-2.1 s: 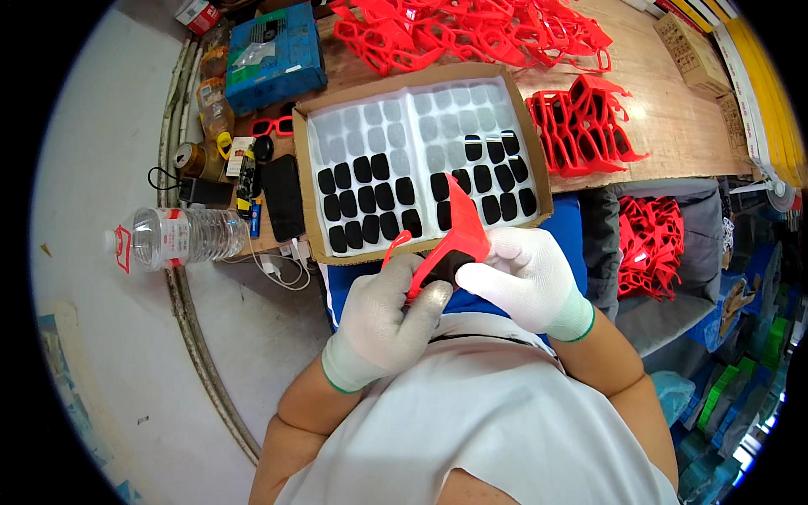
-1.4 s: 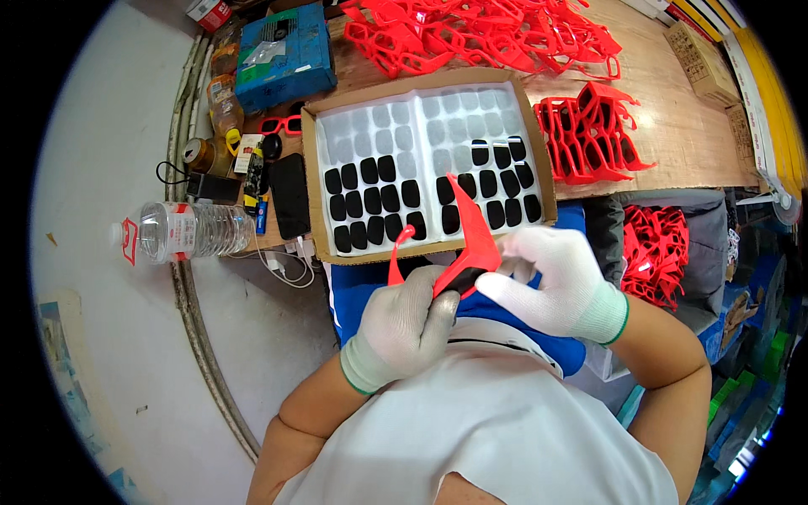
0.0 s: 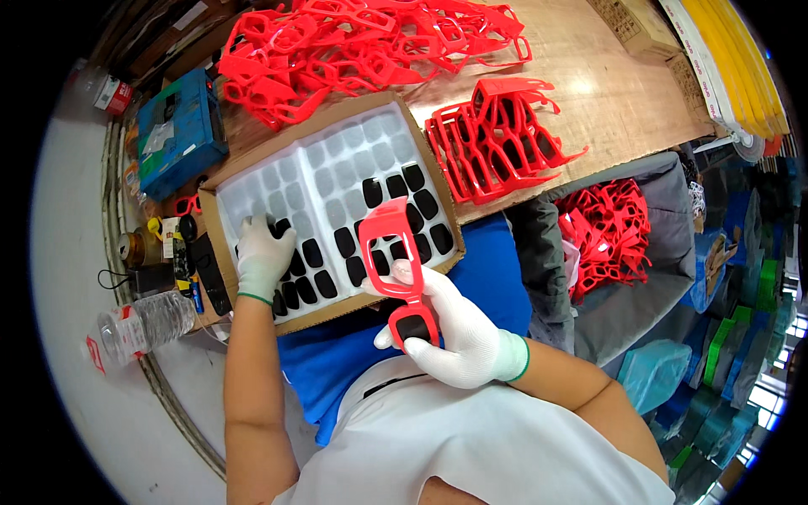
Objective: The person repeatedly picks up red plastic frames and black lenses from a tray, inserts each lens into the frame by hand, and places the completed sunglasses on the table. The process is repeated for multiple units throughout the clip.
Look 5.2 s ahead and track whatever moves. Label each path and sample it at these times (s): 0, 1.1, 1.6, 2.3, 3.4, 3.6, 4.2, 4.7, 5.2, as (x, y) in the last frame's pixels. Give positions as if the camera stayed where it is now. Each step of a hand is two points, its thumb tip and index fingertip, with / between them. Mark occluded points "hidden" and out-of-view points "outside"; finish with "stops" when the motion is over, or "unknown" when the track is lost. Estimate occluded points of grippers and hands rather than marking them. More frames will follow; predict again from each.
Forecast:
red sunglasses frame: (401, 280) (353, 298) (346, 296) (344, 297) (333, 309) (332, 311) (338, 305) (336, 297) (360, 280)
black lens: (280, 227) (350, 318) (352, 317) (350, 316) (340, 333) (341, 338) (340, 320) (333, 313) hidden
left hand: (288, 233)/(269, 222) (347, 325)/(363, 308) (338, 311)/(351, 302) (337, 317)/(347, 304) (330, 334)/(341, 324) (330, 341)/(341, 329) (343, 322)/(339, 315) (334, 321)/(334, 304) (353, 310)/(351, 282)
right hand: (417, 339)/(396, 274) (385, 326)/(367, 320) (379, 327)/(362, 322) (379, 323)/(362, 317) (370, 341)/(363, 346) (364, 344)/(373, 358) (360, 333)/(371, 338) (360, 331)/(355, 316) (394, 317)/(386, 296)

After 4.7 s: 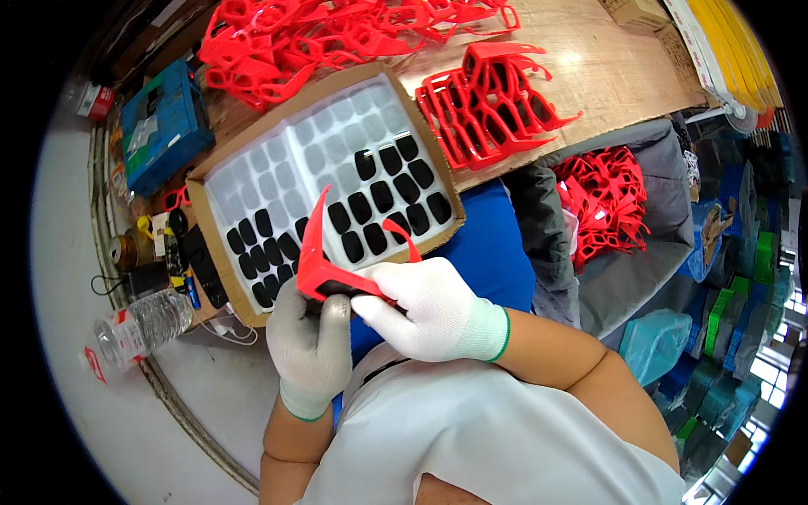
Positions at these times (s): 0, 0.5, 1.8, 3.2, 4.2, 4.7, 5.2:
red sunglasses frame: (335, 271) (358, 251) (522, 73) (495, 85) stops
red sunglasses frame: hidden hidden hidden hidden hidden (175, 53) (315, 234)
black lens: (365, 164) (365, 164) (365, 164) (365, 164) (365, 164) (372, 166) (345, 257)
left hand: (335, 297)/(333, 279) (354, 282)/(351, 252) (526, 83)/(483, 55) (487, 71)/(475, 60) (201, 33)/(204, 39) (174, 9)/(172, 12) (318, 282)/(320, 248)
right hand: (363, 305)/(356, 290) (398, 286)/(388, 265) (533, 87)/(528, 85) (473, 204)/(506, 157) (428, 235)/(429, 196) (378, 179)/(381, 161) (351, 269)/(341, 250)

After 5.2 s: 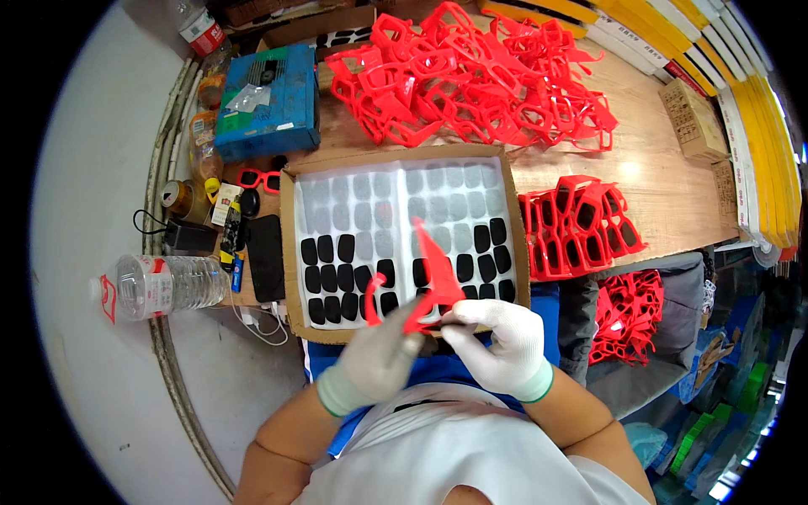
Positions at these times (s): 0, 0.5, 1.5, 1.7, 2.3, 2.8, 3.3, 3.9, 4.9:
red sunglasses frame: (427, 290) (448, 342) (438, 346) (441, 350) (433, 380) (408, 349) (434, 356) (428, 357) (421, 359)
black lens: (451, 319) (445, 371) (434, 370) (436, 378) (426, 415) (406, 375) (427, 382) (423, 382) (416, 383)
left hand: (416, 331)/(417, 300) (429, 383)/(446, 369) (415, 383)/(424, 372) (417, 391)/(426, 376) (409, 426)/(407, 401) (389, 383)/(396, 368) (412, 397)/(410, 380) (411, 401)/(418, 377) (399, 395)/(406, 380)
right hand: (452, 330)/(456, 315) (459, 361)/(442, 347) (454, 372)/(432, 365) (453, 379)/(433, 367) (448, 422)/(421, 405) (427, 379)/(415, 376) (441, 390)/(423, 378) (439, 382)/(416, 364) (436, 387)/(412, 372)

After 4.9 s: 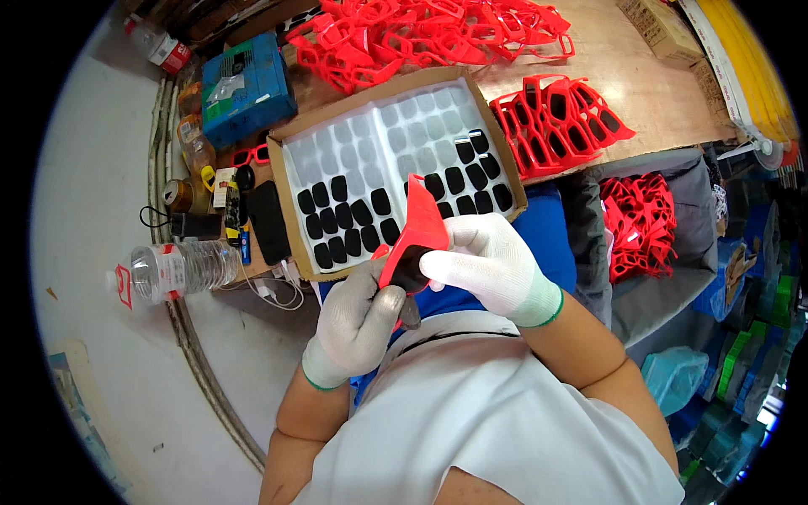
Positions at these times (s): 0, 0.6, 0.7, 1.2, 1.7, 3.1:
red sunglasses frame: (412, 244) (406, 246) (407, 247) (414, 244) (415, 244) (418, 224)
black lens: (410, 268) (404, 270) (403, 272) (411, 266) (411, 264) (454, 242)
left hand: (397, 288)/(406, 279) (385, 287)/(405, 270) (387, 288)/(404, 271) (393, 289)/(407, 268) (398, 285)/(406, 280) (338, 171)/(331, 172)
right hand: (429, 264)/(405, 258) (422, 269)/(403, 263) (421, 270)/(408, 263) (429, 259)/(408, 254) (427, 267)/(411, 261) (477, 247)/(480, 242)

